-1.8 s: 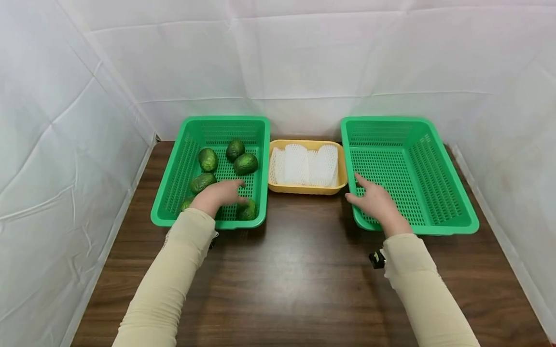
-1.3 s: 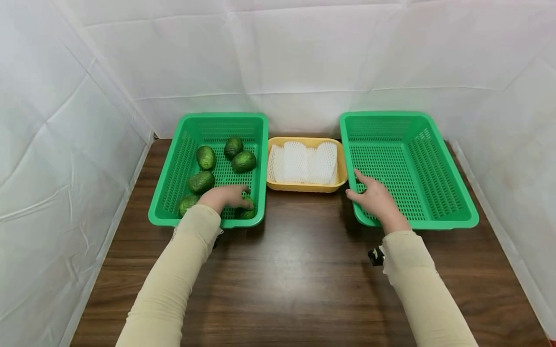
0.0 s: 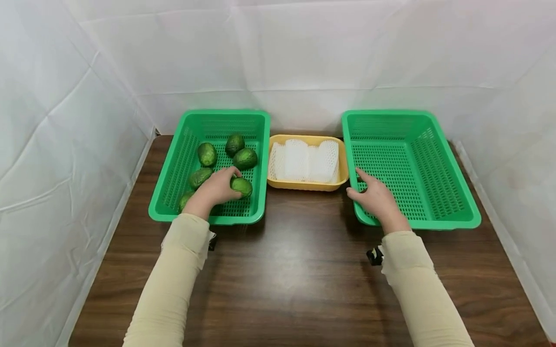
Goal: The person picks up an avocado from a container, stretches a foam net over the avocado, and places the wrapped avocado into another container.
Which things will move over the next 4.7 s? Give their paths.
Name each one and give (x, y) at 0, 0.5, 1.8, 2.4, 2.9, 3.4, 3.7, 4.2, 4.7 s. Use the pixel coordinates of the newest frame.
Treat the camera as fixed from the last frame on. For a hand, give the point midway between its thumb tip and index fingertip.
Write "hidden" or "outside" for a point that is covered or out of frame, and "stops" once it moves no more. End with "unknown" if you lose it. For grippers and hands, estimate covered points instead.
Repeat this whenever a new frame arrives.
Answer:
green avocado: (242, 187) (250, 171) (297, 188) (302, 197) (304, 199) (310, 202) (309, 205) (307, 211) (309, 215)
left hand: (247, 184) (254, 169) (299, 185) (304, 193) (305, 195) (310, 198) (310, 200) (309, 206) (311, 210)

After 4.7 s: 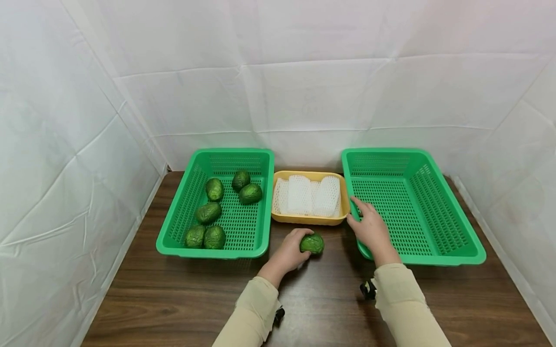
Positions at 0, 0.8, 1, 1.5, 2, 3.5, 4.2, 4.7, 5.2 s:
white foam net sleeve: (328, 196) (328, 196) (328, 196) (328, 196) (328, 196) (328, 196) (325, 199) (319, 196) (306, 220)
left hand: (314, 240) (313, 240) (312, 240) (312, 240) (312, 240) (303, 220) (302, 221) (299, 213) (301, 214)
right hand: (349, 203) (350, 203) (349, 204) (349, 203) (349, 203) (324, 201) (329, 191) (325, 183) (315, 191)

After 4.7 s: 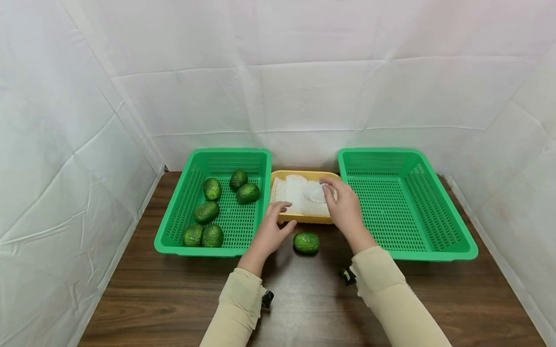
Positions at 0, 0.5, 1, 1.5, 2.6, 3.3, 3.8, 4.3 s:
white foam net sleeve: (316, 194) (303, 217) (299, 214) (302, 212) (301, 216) (300, 212) (299, 208) (294, 208)
right hand: (322, 182) (312, 189) (311, 205) (320, 196) (312, 204) (313, 203) (312, 204) (304, 228)

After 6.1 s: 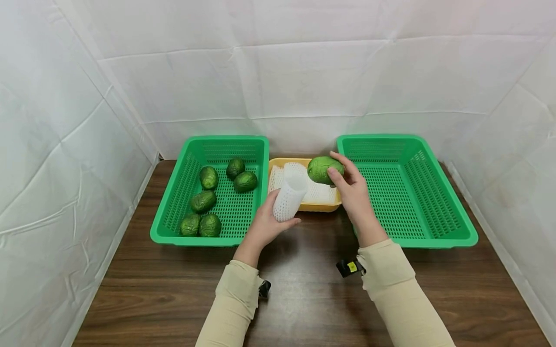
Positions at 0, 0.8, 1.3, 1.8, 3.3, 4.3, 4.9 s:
green avocado: (325, 171) (312, 178) (304, 182) (301, 184) (289, 195) (285, 200) (283, 203)
right hand: (330, 162) (314, 168) (308, 176) (306, 179) (301, 185) (293, 192) (291, 197)

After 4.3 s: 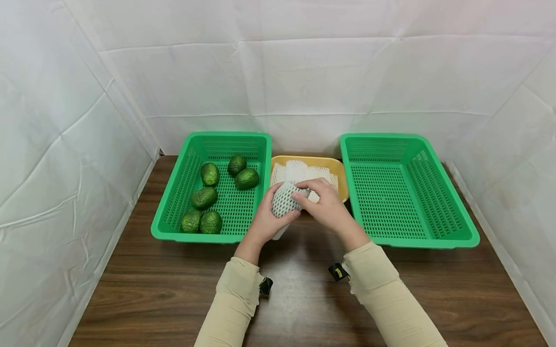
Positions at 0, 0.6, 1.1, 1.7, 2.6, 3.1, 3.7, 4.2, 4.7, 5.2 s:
green avocado: (288, 199) (286, 201) (283, 201) (283, 202) (369, 148) (362, 165) stops
white foam net sleeve: (287, 200) (286, 202) (283, 203) (283, 204) (370, 151) (362, 168) stops
left hand: (293, 195) (294, 196) (290, 192) (279, 187) (282, 189) (283, 191) (284, 193) stops
right hand: (295, 190) (293, 196) (298, 184) (288, 195) (373, 147) (366, 165) (363, 169) (365, 170) unknown

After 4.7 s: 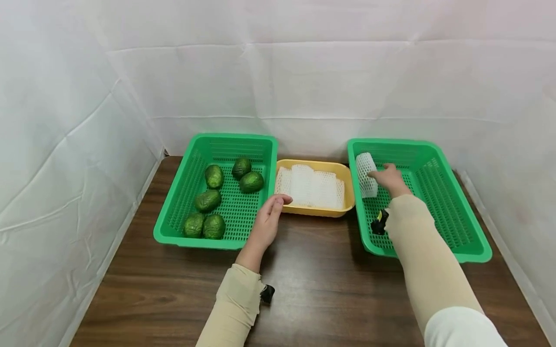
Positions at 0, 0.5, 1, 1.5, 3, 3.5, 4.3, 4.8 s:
green avocado: (214, 227) (214, 227) (214, 227) (214, 227) (214, 227) (216, 226) (218, 223) (224, 201)

